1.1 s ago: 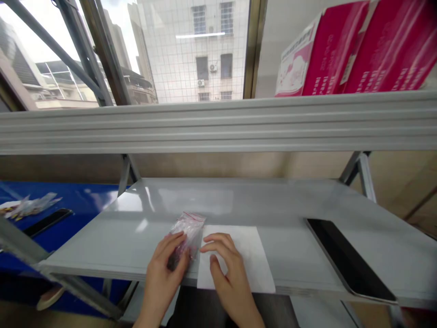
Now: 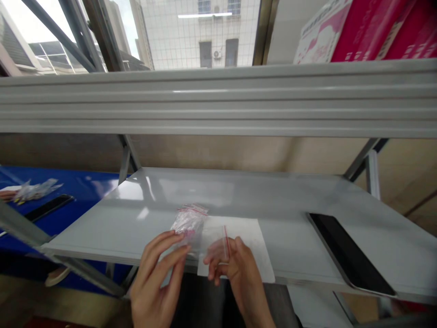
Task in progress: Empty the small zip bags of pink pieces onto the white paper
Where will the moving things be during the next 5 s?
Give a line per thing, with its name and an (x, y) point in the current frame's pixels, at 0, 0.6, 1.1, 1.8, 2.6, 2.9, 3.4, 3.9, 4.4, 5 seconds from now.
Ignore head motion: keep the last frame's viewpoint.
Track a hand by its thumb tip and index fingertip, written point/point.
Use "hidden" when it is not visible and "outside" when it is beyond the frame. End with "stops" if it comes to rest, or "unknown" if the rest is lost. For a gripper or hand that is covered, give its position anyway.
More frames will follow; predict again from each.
small clear zip bag with red seal: (212, 246) (228, 257) (234, 282) (237, 301) (229, 277) (236, 276) (235, 276) (227, 280) (226, 284) (226, 246)
left hand: (178, 256)/(188, 249) (199, 273)/(214, 264) (230, 273)/(217, 297) (241, 286)/(240, 317) (218, 285)/(213, 300) (238, 306)/(228, 273) (237, 293)/(243, 253) (243, 306)/(243, 264) (244, 302)/(245, 277) (241, 255)/(238, 236)
right hand: (231, 236)/(209, 256) (247, 251)/(244, 264) (232, 280)/(243, 293) (229, 307)/(237, 309) (239, 283)/(246, 299) (244, 284)/(250, 298) (249, 269)/(258, 292) (248, 305)/(232, 285) (241, 304)/(234, 305) (271, 235)/(259, 241)

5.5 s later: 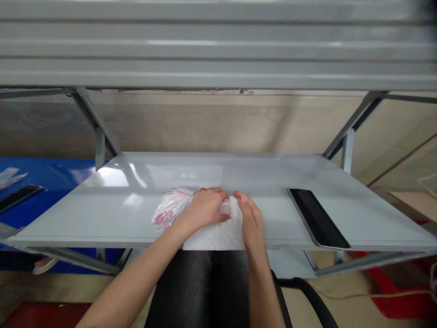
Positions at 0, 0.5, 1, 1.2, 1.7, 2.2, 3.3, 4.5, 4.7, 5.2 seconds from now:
small clear zip bag with red seal: (224, 208) (226, 206) (230, 207) (231, 207) (230, 208) (231, 209) (230, 219) (233, 247) stops
left hand: (228, 215)/(228, 202) (230, 213)/(228, 200) (231, 216)/(230, 202) (230, 214)/(230, 202) (229, 215)/(230, 204) (228, 212)/(229, 203) (238, 220)/(233, 198) (228, 241)/(229, 254) (226, 240)/(227, 253) (228, 239)/(229, 250)
right hand: (243, 196)/(233, 193) (240, 196)/(232, 192) (239, 197)/(231, 192) (239, 198)/(231, 193) (238, 198)/(232, 192) (239, 198)/(232, 192) (239, 220)/(238, 208) (235, 247)/(234, 250) stops

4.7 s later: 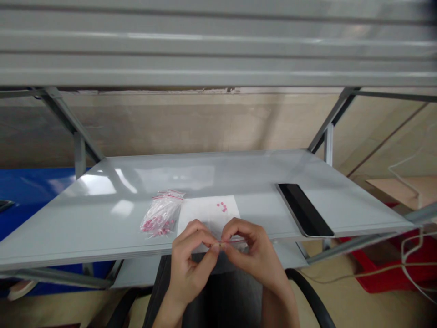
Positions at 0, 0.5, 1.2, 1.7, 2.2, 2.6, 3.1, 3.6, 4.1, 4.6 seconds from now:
small clear zip bag with red seal: (223, 248) (225, 249) (235, 252) (260, 228) (253, 219) (249, 219) stops
small clear zip bag with red seal: hidden hidden hidden hidden (160, 216) (159, 219) (197, 234) (205, 239) (210, 272) (195, 283)
left hand: (216, 242)/(218, 255) (219, 240)/(220, 251) (223, 239)/(224, 251) (243, 207)/(244, 216) (238, 222)/(244, 218) (162, 226)/(162, 214) (176, 247)/(188, 240) (180, 255)/(194, 249) (164, 286)/(169, 293) (202, 280)/(180, 312)
right hand: (225, 244)/(225, 247) (228, 245)/(226, 247) (239, 236)/(243, 239) (266, 205)/(257, 211) (262, 197)/(257, 197) (176, 230)/(158, 220) (215, 217)/(202, 234) (220, 242)/(223, 253) (210, 274)/(214, 277) (175, 327)/(191, 316)

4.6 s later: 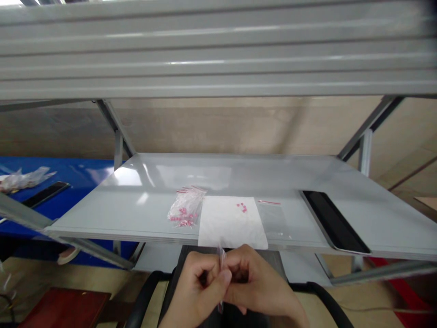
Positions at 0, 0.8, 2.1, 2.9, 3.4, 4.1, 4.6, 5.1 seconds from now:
small clear zip bag with red seal: (222, 270) (228, 277) (226, 266) (218, 253) (227, 290) (229, 247) (229, 256) (229, 254)
left hand: (229, 267)/(208, 293) (225, 267)/(218, 294) (242, 275)/(233, 240) (230, 255)/(228, 238) (227, 266)/(236, 261) (236, 279)/(237, 233) (246, 280)/(246, 238) (246, 274)/(247, 237)
right hand: (208, 302)/(219, 298) (231, 284)/(242, 303) (239, 259)/(255, 274) (218, 259)/(215, 270) (234, 261)/(239, 281) (274, 246)/(259, 249) (254, 245)/(235, 257) (256, 243)/(237, 250)

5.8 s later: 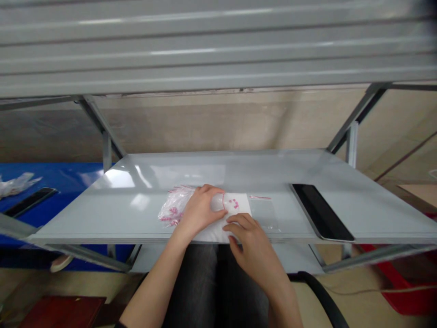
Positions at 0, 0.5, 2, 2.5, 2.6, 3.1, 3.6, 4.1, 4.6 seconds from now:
small clear zip bag with red seal: (217, 202) (221, 205) (218, 216) (241, 254) (238, 254) (235, 256) (237, 252) (244, 249) (253, 238)
left hand: (224, 210)/(225, 194) (224, 214)/(226, 196) (229, 217)/(224, 197) (234, 244)/(235, 226) (229, 238)/(233, 237) (229, 240)/(231, 249) (228, 236)/(229, 244) (233, 233)/(234, 241) (237, 228)/(238, 230)
right hand: (235, 236)/(221, 233) (235, 238)/(222, 235) (247, 222)/(244, 219) (240, 233)/(240, 242) (239, 238)/(239, 248) (238, 242)/(237, 247) (240, 240)/(241, 244) (250, 233)/(255, 239) (264, 219)/(258, 220)

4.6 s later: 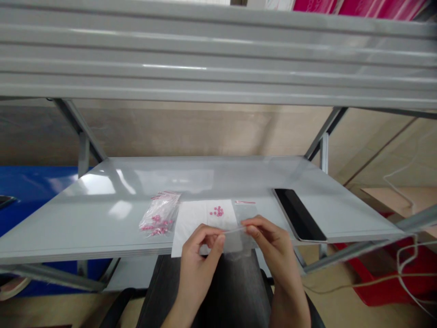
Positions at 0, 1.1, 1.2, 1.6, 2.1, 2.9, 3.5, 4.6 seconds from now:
small clear zip bag with red seal: (236, 243) (250, 219) stops
small clear zip bag with red seal: (160, 213) (160, 213) (158, 217) (161, 218) (189, 238) (195, 242) (190, 241) (188, 283)
left hand: (221, 234)/(221, 236) (152, 227)/(141, 210) (153, 228)/(149, 214) (147, 229)/(150, 225) (158, 249)/(171, 255) (176, 249)/(176, 237) (165, 240)/(162, 246) (184, 266)/(182, 289)
right hand: (246, 224)/(241, 225) (172, 234)/(153, 218) (168, 236)/(151, 221) (172, 235)/(162, 236) (198, 223)/(198, 238) (206, 238)/(207, 252) (204, 236)/(211, 244) (177, 281)/(187, 287)

